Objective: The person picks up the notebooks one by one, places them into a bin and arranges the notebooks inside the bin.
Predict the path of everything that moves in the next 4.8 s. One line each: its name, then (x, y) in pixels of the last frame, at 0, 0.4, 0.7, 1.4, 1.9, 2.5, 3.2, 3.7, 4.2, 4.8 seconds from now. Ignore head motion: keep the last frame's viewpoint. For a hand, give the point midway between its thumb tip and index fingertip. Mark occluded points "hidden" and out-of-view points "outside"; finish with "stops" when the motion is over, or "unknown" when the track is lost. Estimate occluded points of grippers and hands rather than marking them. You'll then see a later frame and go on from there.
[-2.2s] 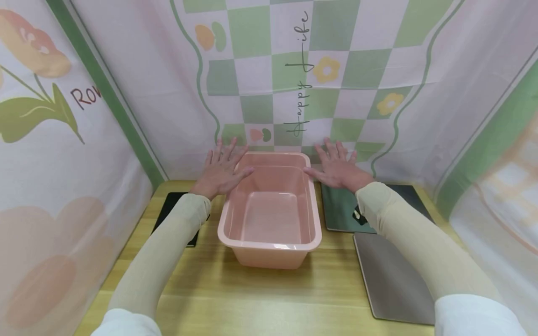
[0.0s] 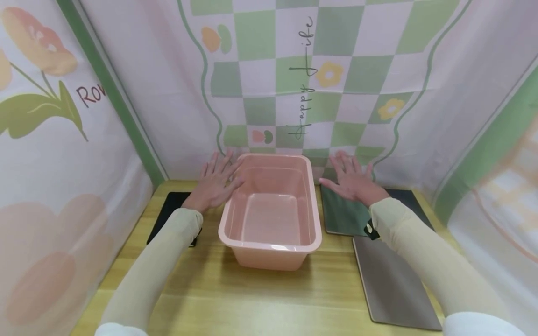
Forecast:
left hand: (255, 166) (251, 171) (252, 175) (252, 182) stops
right hand: (337, 166) (341, 171) (344, 177) (352, 191) (355, 195) (359, 201) (365, 211) (366, 214) (368, 214) (366, 208)

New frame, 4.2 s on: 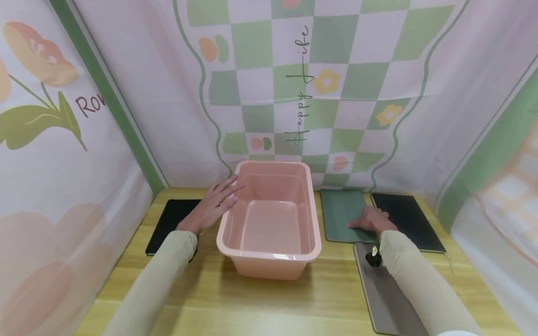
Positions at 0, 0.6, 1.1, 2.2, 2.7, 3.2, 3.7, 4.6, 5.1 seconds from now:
green notebook: (346, 215) (346, 213) (346, 211) (347, 211) (350, 208) (353, 204) (356, 201) (368, 197) (357, 184)
right hand: (369, 220) (367, 214) (370, 209) (372, 205) (377, 202) (379, 197) (382, 194) (393, 188) (388, 177)

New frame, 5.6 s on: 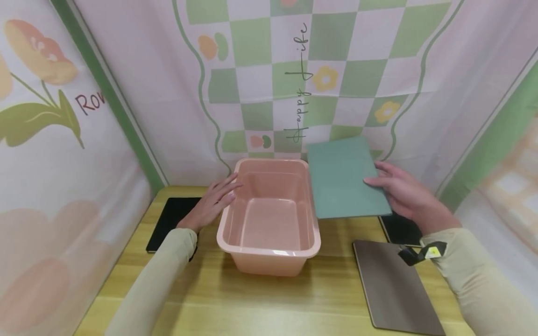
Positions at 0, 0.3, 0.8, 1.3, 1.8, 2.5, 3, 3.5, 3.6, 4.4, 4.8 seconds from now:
green notebook: (346, 177) (333, 175) (321, 175) (312, 177) (306, 178) (292, 178) (281, 183) (276, 185) (273, 187) (267, 189) (264, 191)
right hand: (377, 170) (364, 167) (349, 167) (338, 168) (335, 165) (319, 163) (309, 169) (298, 172) (296, 173) (288, 174) (286, 175)

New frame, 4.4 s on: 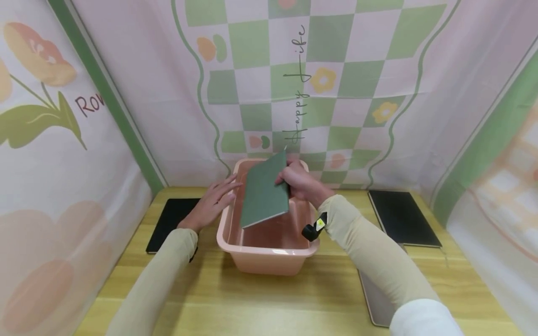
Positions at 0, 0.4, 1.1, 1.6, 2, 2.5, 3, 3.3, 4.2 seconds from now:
green notebook: (266, 190) (263, 191) (257, 194) (258, 196) (260, 198) (259, 200) (260, 202) (260, 203) (262, 208)
right hand: (287, 175) (285, 176) (283, 183) (287, 185) (292, 187) (292, 188) (292, 189) (292, 191) (285, 194)

